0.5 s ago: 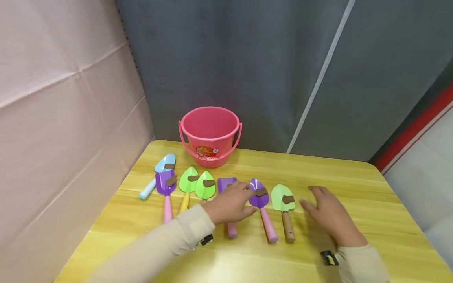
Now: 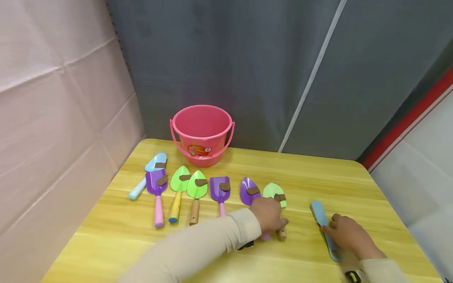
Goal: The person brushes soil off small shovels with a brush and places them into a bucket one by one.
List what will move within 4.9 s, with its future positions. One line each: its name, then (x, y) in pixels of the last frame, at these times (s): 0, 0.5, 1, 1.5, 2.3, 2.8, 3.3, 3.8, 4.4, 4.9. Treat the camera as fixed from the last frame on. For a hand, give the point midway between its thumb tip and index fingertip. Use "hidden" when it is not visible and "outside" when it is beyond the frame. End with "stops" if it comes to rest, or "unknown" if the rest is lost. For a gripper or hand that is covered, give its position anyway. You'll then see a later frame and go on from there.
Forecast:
light blue brush: (325, 228) (324, 224) (324, 214) (316, 200) (269, 192) (267, 195) (272, 195) (274, 195) (272, 196) (271, 196)
pale green shovel with wooden handle: (277, 203) (279, 199) (281, 198) (265, 186) (243, 186) (241, 188) (244, 191) stops
brown soil piece: (280, 197) (280, 197) (285, 198) (274, 188) hidden hidden hidden hidden hidden hidden
left hand: (280, 222) (282, 223) (278, 217) (259, 202) (238, 198) (238, 201) (242, 204) stops
right hand: (327, 229) (325, 231) (325, 218) (315, 205) (270, 196) (268, 200) (273, 200) (277, 198) (274, 201) (273, 202)

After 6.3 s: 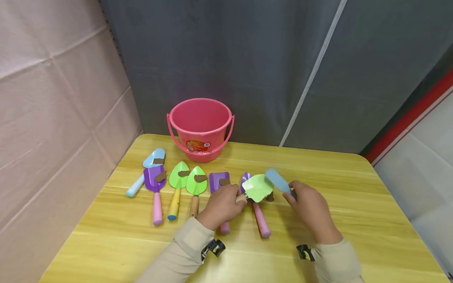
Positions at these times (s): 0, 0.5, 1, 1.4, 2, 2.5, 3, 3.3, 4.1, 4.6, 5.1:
light blue brush: (286, 189) (271, 193) (285, 186) (264, 195) (286, 184) (269, 193) (288, 184) (264, 194) (270, 191) (276, 189) (294, 183)
right hand: (288, 193) (275, 198) (286, 192) (269, 201) (286, 190) (272, 199) (287, 189) (269, 199) (273, 196) (279, 195) (296, 188)

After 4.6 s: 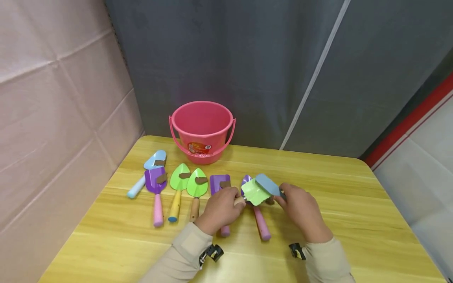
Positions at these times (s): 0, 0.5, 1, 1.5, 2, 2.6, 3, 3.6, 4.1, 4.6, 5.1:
light blue brush: (277, 191) (294, 186) (294, 185) (270, 192) (268, 195) (273, 194) (276, 194) (284, 190) (294, 189) (260, 199) (287, 189)
right hand: (280, 198) (296, 191) (294, 190) (272, 196) (268, 199) (274, 198) (276, 199) (284, 195) (293, 194) (263, 204) (286, 194)

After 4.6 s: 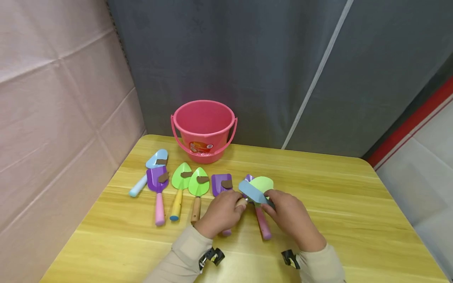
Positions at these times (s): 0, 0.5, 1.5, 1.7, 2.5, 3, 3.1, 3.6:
light blue brush: (262, 199) (288, 189) (276, 191) (264, 199) (263, 198) (276, 192) (266, 196) hidden
right hand: (265, 204) (288, 194) (277, 198) (267, 203) (265, 202) (275, 197) (267, 201) unknown

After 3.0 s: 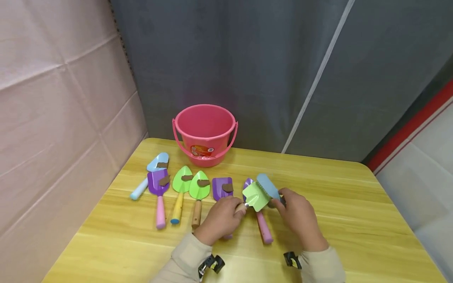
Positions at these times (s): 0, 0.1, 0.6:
light blue brush: (276, 195) (266, 199) hidden

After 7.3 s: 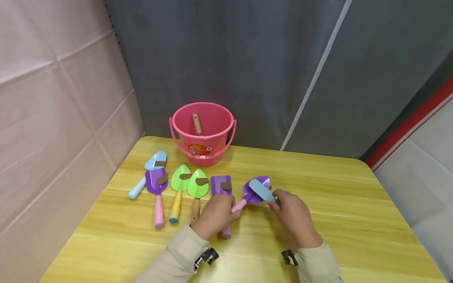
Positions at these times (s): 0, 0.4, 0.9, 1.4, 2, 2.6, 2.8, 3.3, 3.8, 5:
light blue brush: (270, 197) (271, 197) (282, 192) (270, 201) (282, 193) (272, 199) (278, 195) (264, 203) (272, 197) (272, 197)
right hand: (271, 202) (271, 201) (282, 195) (271, 206) (282, 198) (272, 203) (279, 199) (267, 207) (272, 202) (277, 202)

